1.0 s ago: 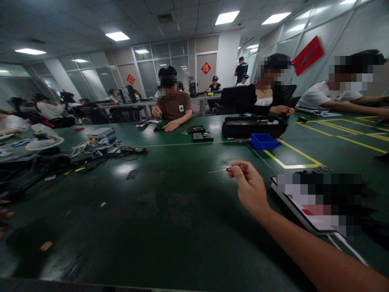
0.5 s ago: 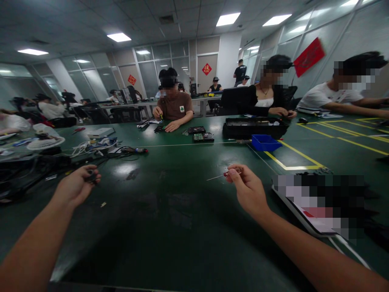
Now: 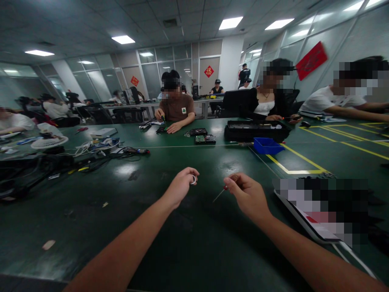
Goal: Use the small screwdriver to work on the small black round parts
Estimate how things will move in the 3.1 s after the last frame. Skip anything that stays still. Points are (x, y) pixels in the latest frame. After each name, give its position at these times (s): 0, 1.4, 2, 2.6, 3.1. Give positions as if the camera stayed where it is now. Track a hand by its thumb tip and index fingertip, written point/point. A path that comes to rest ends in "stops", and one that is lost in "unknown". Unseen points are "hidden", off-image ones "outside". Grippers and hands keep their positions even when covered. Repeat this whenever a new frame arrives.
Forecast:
small screwdriver: (224, 190) (221, 185) (221, 184) (225, 178) (230, 173)
small black round part: (193, 179) (201, 189) (200, 188) (198, 187) (213, 200)
left hand: (193, 181)/(198, 176) (204, 196)/(208, 185) (203, 194)/(206, 183) (200, 192)/(203, 179) (220, 207)/(219, 198)
right hand: (225, 179)/(227, 186) (225, 180)/(222, 183) (225, 178)/(222, 177) (233, 169)/(230, 173) (241, 167)/(236, 169)

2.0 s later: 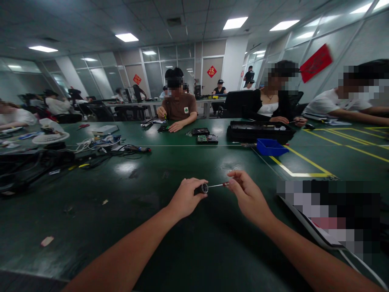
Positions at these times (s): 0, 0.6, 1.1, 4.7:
small screwdriver: (224, 185) (228, 179) (234, 173) (231, 176)
small black round part: (202, 188) (200, 187) (215, 201) hidden
left hand: (205, 195)/(209, 183) (203, 192)/(205, 179) (223, 208)/(221, 199) unknown
right hand: (229, 178)/(225, 177) (237, 170)/(233, 174) (246, 168)/(240, 170) (239, 169)/(233, 172)

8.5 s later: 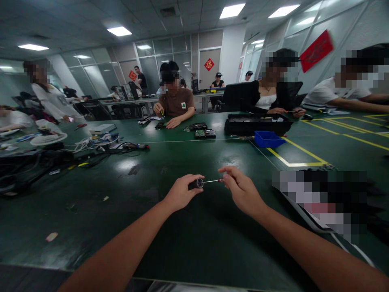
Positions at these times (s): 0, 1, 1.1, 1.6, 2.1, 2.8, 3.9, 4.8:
right hand: (223, 174)/(217, 174) (226, 167)/(223, 171) (226, 167)/(222, 171) (223, 172)/(220, 177) (224, 171)/(218, 174) (224, 167)/(222, 172) (222, 172)/(218, 179) (228, 163)/(227, 169)

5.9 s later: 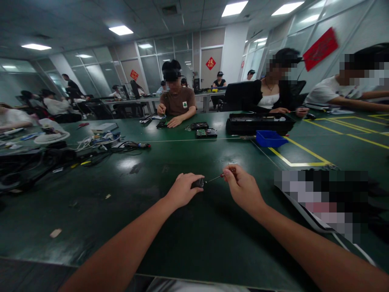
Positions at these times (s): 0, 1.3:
small screwdriver: (222, 176) (228, 169)
small black round part: (199, 183) (194, 174)
left hand: (202, 189)/(205, 178) (200, 177)/(200, 176)
right hand: (225, 170)/(222, 173) (233, 164)/(229, 168)

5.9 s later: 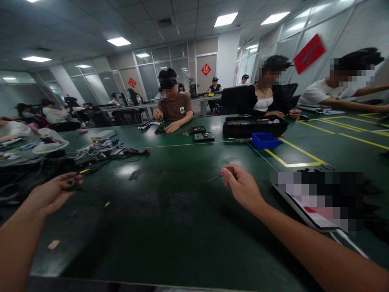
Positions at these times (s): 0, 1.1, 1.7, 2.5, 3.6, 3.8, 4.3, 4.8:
small black round part: (71, 185) (198, 185) (200, 184) (199, 183) (201, 187) stops
left hand: (72, 184)/(79, 176) (199, 189)/(205, 178) (202, 191)/(206, 178) (202, 189)/(205, 176) (202, 191)/(208, 180) stops

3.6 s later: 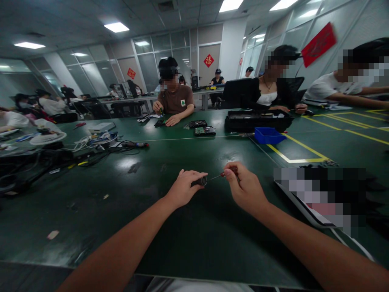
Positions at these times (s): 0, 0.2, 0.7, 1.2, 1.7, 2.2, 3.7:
small black round part: (201, 181) (201, 181) (201, 181) (201, 181) (200, 182) (199, 182) (200, 192)
left hand: (202, 185)/(208, 174) (202, 185)/(207, 174) (200, 186)/(207, 175) (201, 186)/(207, 175) (201, 186)/(207, 175) (200, 187)/(206, 175) (209, 198)/(211, 190)

